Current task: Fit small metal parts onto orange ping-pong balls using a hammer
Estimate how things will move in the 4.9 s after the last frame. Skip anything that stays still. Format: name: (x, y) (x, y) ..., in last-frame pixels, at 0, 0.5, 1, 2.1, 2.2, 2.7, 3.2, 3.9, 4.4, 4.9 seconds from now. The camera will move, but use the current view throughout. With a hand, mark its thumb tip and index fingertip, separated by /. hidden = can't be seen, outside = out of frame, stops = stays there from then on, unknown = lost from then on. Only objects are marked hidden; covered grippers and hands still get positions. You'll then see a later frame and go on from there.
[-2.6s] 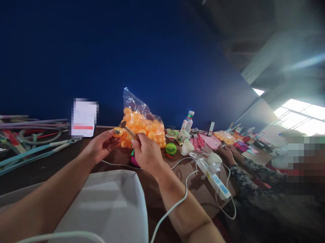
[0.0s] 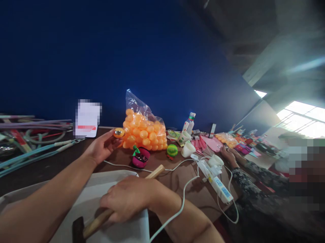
wooden-handled hammer: (112, 211) (112, 208) (117, 186) (132, 143) (132, 143) (120, 172) (111, 221) stops
right hand: (105, 226)/(111, 214) (106, 228)/(104, 220) (106, 196)/(110, 193) (134, 145)/(132, 148) (134, 145)/(131, 148) (114, 176)/(116, 176) unknown

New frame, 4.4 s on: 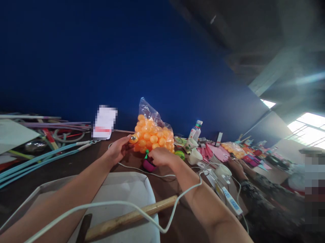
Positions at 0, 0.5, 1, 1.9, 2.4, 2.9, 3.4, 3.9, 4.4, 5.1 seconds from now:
orange ping-pong ball with metal fitting: (134, 139) (134, 139) (132, 138) (135, 139) (136, 142) (140, 142) stops
left hand: (131, 137)/(134, 136) (131, 138)/(133, 137) (129, 137)/(132, 136) (134, 140)/(136, 137) (137, 143)/(138, 139) unknown
right hand: (155, 162)/(151, 161) (155, 162)/(153, 162) (155, 159)/(154, 159) (142, 140)/(143, 139) (142, 140)/(143, 140) stops

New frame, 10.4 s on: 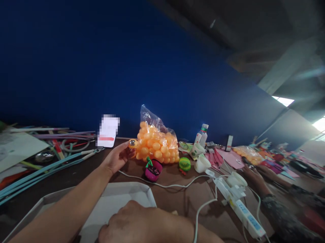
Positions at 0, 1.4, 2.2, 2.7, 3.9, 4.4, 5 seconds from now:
right hand: outside (151, 158)/(148, 151) stops

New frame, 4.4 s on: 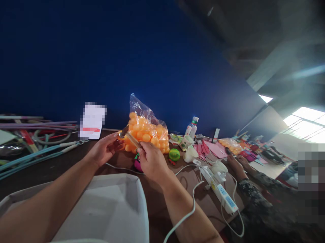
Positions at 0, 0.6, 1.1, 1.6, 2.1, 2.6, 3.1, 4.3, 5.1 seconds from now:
wooden-handled hammer: (138, 144) (137, 144) (137, 145) (138, 143) (137, 145) (125, 190) (119, 220) stops
left hand: (119, 135)/(121, 134) (119, 135)/(121, 134) (119, 136)/(121, 133) (119, 136)/(121, 133) (119, 136)/(120, 134) (112, 133)/(115, 132) (113, 133)/(117, 132) (117, 136)/(121, 134) (118, 137)/(121, 134)
right hand: (140, 149)/(137, 144) (140, 149)/(137, 144) (140, 150)/(136, 145) (140, 149)/(137, 144) (140, 150)/(137, 146) (124, 195)/(117, 193) (128, 182)/(127, 183) (146, 162)/(145, 162) (146, 163)/(145, 162)

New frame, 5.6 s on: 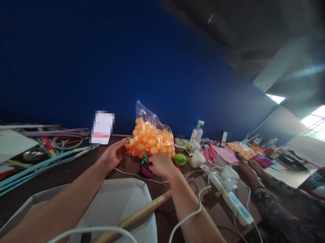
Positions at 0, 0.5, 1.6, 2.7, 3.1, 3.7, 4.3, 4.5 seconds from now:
orange ping-pong ball with metal fitting: (128, 142) (129, 142) (128, 142) (136, 148) stops
left hand: (126, 142)/(128, 140) (126, 142)/(129, 140) (124, 141)/(128, 139) (133, 147)/(137, 142) unknown
right hand: (150, 167)/(150, 166) (151, 168)/(150, 167) (149, 157)/(149, 158) (140, 149)/(142, 148) stops

